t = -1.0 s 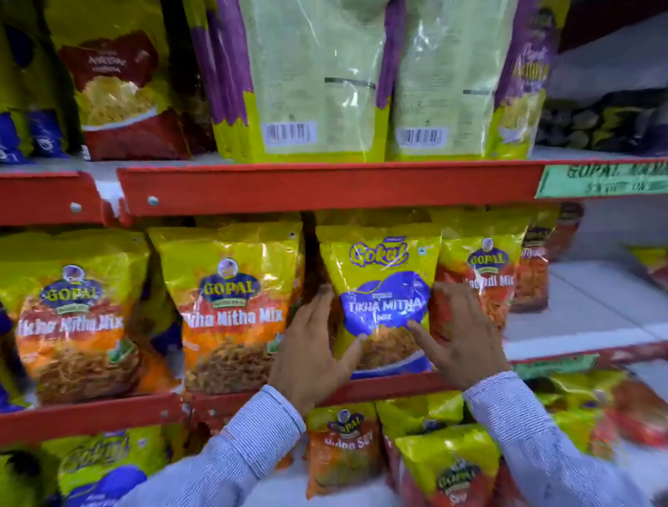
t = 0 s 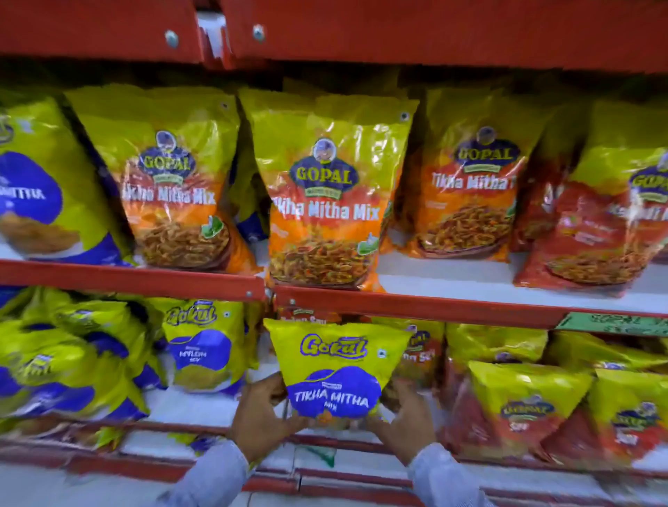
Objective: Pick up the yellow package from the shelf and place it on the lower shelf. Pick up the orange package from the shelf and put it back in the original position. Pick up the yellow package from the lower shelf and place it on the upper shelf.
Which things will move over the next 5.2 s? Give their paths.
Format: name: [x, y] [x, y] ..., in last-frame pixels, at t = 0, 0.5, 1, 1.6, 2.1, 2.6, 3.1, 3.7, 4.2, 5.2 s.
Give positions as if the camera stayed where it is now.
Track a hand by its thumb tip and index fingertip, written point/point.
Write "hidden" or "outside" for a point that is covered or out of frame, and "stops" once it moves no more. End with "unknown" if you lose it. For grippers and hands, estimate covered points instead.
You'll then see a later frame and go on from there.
yellow and blue Gokul Tikha Mitha Mix packet: [335, 376] [321, 360] [320, 348] stops
orange and yellow Gopal Tikha Mitha Mix packet: [170, 183] [170, 183] [170, 183] [161, 194] [227, 144] [447, 187] [482, 216] [489, 217] [485, 216] [492, 209]
left hand: [315, 422]/[310, 385] [290, 381]/[271, 344] [172, 264]/[146, 220] [148, 254]/[140, 223] [185, 257]/[170, 200] [396, 286]/[365, 229] [481, 269]/[439, 242] [448, 149]/[466, 116] [493, 182]/[488, 123] [305, 392]/[276, 371]
right hand: [362, 421]/[366, 387] [343, 386]/[354, 355] [221, 264]/[236, 204] [183, 251]/[192, 205] [238, 249]/[259, 185] [470, 280]/[478, 227] [509, 268]/[507, 248] [583, 137]/[575, 116] [524, 160]/[552, 118] [354, 395]/[359, 368]

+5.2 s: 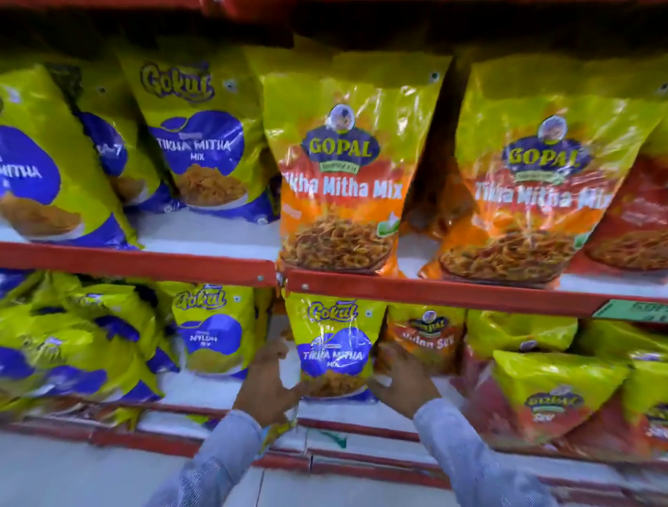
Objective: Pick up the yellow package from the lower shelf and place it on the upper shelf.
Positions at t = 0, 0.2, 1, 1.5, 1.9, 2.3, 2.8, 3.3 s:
yellow and blue Gokul Tikha Mitha Mix packet: [335, 348] [335, 348] [313, 273] [157, 192] [187, 167] [162, 165] [194, 178] [191, 171]
left hand: [318, 380]/[288, 358] [319, 393]/[310, 347] [281, 361]/[272, 299] [122, 250]/[129, 215] [146, 201]/[158, 187] [102, 141]/[76, 89] [119, 96]/[144, 64] [161, 175]/[151, 122]
right hand: [368, 383]/[374, 356] [356, 389]/[362, 355] [344, 359]/[352, 293] [186, 254]/[214, 198] [197, 214]/[213, 178] [195, 153]/[199, 101] [222, 100]/[208, 56] [194, 166]/[205, 106]

